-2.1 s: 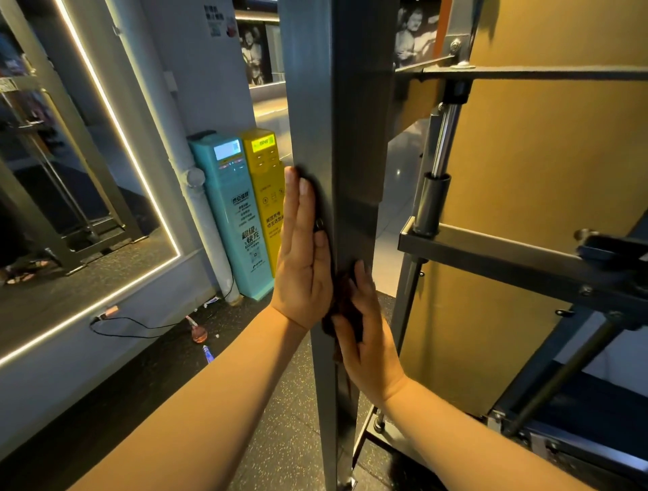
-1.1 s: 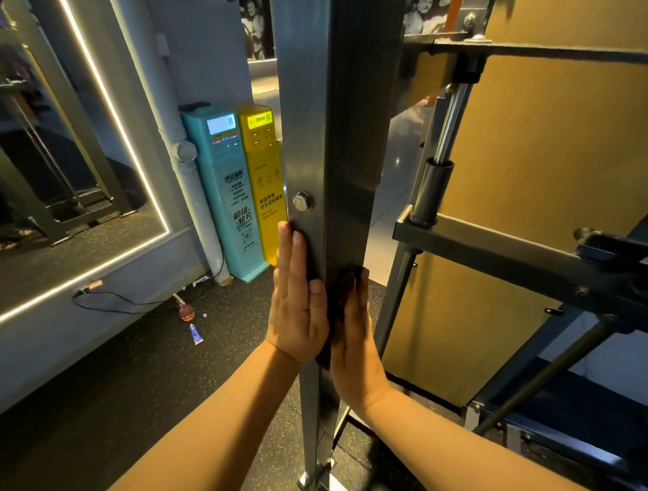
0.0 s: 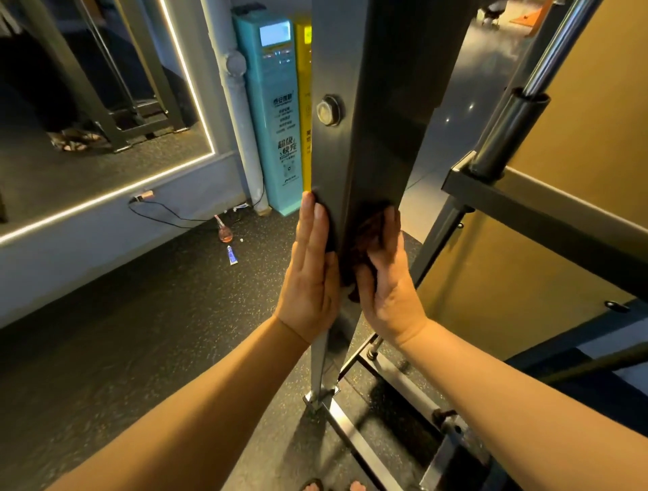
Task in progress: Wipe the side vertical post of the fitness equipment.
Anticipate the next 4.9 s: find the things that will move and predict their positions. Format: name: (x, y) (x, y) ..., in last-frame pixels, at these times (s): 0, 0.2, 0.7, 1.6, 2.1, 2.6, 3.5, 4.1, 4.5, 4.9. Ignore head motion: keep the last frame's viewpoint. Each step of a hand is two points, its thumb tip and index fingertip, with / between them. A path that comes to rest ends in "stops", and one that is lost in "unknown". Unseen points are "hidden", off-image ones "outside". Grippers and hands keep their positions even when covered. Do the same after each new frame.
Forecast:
dark reddish-brown cloth: (364, 248) (357, 274) (361, 287) (349, 299) (348, 298) (367, 223) (364, 215) (353, 249) (373, 214) (357, 236)
left hand: (333, 248)/(317, 198) (334, 250)/(316, 203) (334, 256)/(318, 212) (329, 288)/(323, 256) (325, 308)/(324, 286) (337, 293)/(334, 272) (333, 272)/(328, 239) (335, 262)/(330, 244) (335, 261)/(327, 232) (331, 245)/(328, 230)
right hand: (357, 259)/(359, 222) (358, 283)/(352, 245) (348, 294)/(340, 267) (341, 313)/(350, 288) (347, 311)/(352, 291) (369, 243)/(376, 209) (366, 229)/(375, 201) (361, 254)/(359, 251) (376, 226)/(382, 201) (366, 247)/(369, 226)

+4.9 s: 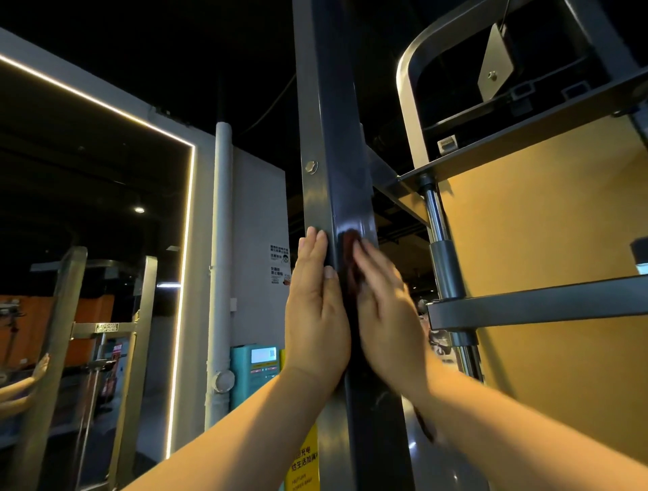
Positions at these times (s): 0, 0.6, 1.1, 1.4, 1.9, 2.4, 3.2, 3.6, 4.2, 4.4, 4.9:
dark reddish-brown cloth: (350, 263) (348, 255) (350, 250) (347, 254) (346, 267) (350, 267) (345, 275) (348, 264) (347, 290) (349, 266) (352, 277)
left hand: (328, 270)/(322, 230) (328, 290)/(322, 248) (329, 291)/(325, 248) (328, 292)/(322, 248) (327, 293)/(322, 250) (327, 292)/(324, 249) (329, 290)/(324, 249) (328, 292)/(326, 243) (326, 340)/(321, 290) stops
right hand: (364, 282)/(356, 241) (356, 274)/(351, 235) (354, 270)/(350, 232) (356, 274)/(349, 237) (356, 290)/(347, 245) (362, 286)/(350, 247) (352, 302)/(341, 253) (347, 294)/(341, 246) (351, 315)/(348, 267) (350, 287)/(349, 244) (350, 301)/(349, 253)

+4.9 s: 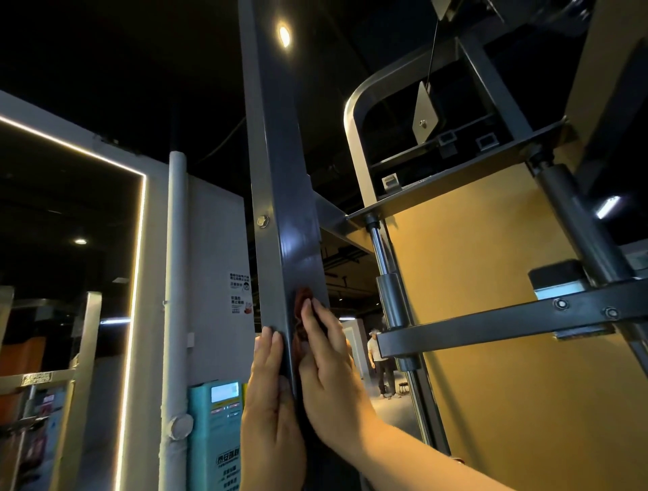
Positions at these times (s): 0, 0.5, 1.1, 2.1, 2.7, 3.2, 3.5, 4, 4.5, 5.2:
dark reddish-brown cloth: (302, 323) (303, 337) (314, 399) (327, 480) outside outside (307, 438) (332, 436) (329, 462) outside
left hand: (284, 383)/(278, 336) (283, 381)/(277, 334) (284, 408)/(278, 360) (292, 460)/(279, 407) (296, 477)/(281, 422) outside/(282, 437) outside/(281, 438) outside/(285, 476) outside outside
right hand: (301, 344)/(298, 301) (305, 363)/(297, 317) (316, 432)/(313, 380) outside/(327, 458) outside/(328, 479) outside/(322, 471) (318, 468)/(313, 414) (336, 462)/(333, 409) (336, 490)/(332, 428) outside

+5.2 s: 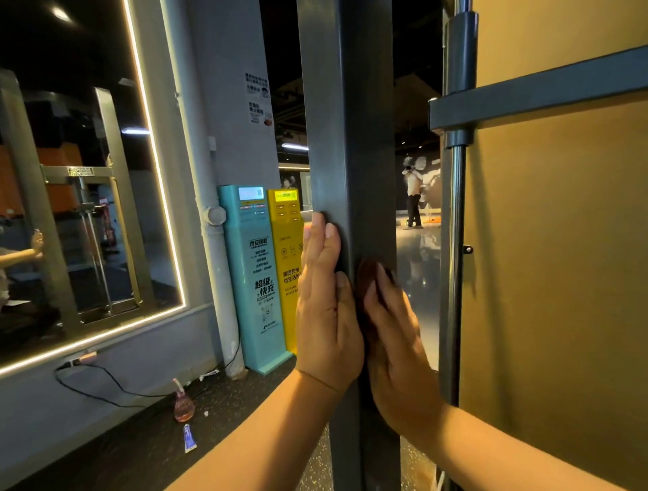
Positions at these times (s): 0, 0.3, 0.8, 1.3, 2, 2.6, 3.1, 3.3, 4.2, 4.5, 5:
dark reddish-brown cloth: (367, 298) (363, 270) (351, 281) (362, 275) (375, 350) (374, 389) (376, 434) (377, 443) outside outside (373, 481)
left hand: (338, 274)/(328, 230) (337, 276)/(328, 233) (337, 305)/(327, 259) (341, 310)/(327, 264) (346, 339)/(328, 292) (346, 377)/(331, 333) (346, 394)/(330, 353) (347, 401)/(330, 358) outside/(334, 451) outside/(334, 450) outside/(335, 456)
right hand: (366, 326)/(371, 279) (364, 291)/(365, 243) (358, 301)/(360, 254) (361, 296)/(366, 247) (384, 371)/(378, 328) (373, 406)/(378, 356) (374, 447)/(379, 396) (377, 456)/(379, 409) outside/(384, 486) outside/(377, 473) outside/(380, 448)

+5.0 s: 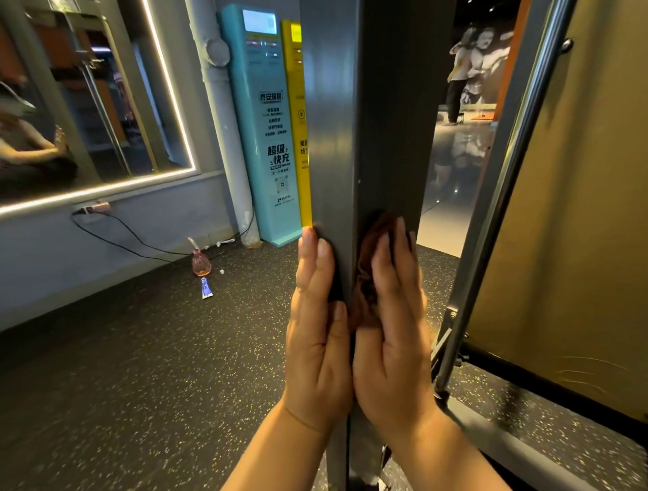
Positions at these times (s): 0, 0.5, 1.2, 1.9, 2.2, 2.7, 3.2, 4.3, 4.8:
dark reddish-brown cloth: (370, 273) (382, 247) (378, 277) (392, 204) (381, 284) (381, 268) (374, 335) (369, 313) (378, 311)
left hand: (338, 298)/(321, 245) (338, 300)/(321, 238) (343, 244)/(320, 174) (342, 237)/(325, 172) (344, 254)/(323, 187) (337, 267)/(321, 204) (342, 284)/(323, 224) (340, 312)/(326, 260) (339, 324)/(324, 272)
right hand: (371, 293)/(387, 238) (381, 267)/(385, 223) (380, 303)/(384, 252) (398, 238)/(407, 165) (376, 305)/(391, 253) (383, 295)/(394, 234) (365, 344)/(386, 296) (374, 329)/(372, 282) (379, 331)/(387, 277)

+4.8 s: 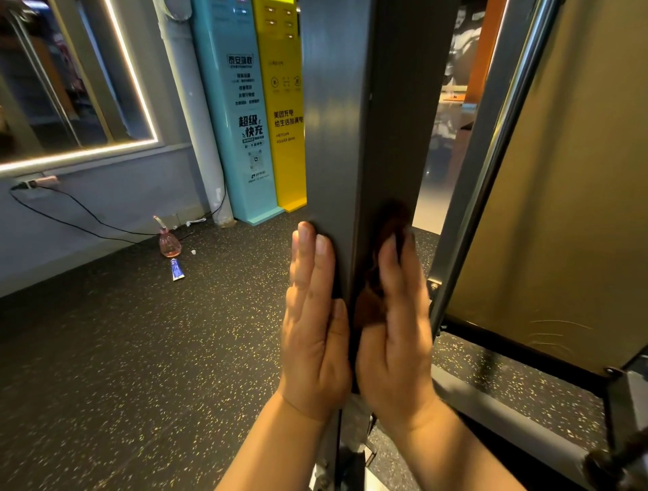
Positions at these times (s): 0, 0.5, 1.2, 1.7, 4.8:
dark reddish-brown cloth: (377, 273) (375, 300) (389, 287) (372, 371) outside
left hand: (335, 289)/(317, 231) (333, 310)/(312, 255) (329, 330)/(309, 280) (330, 334)/(305, 282) outside/(377, 464)
right hand: (377, 296)/(387, 235) (377, 316)/(391, 258) (384, 309)/(393, 246) (355, 354)/(368, 312) outside

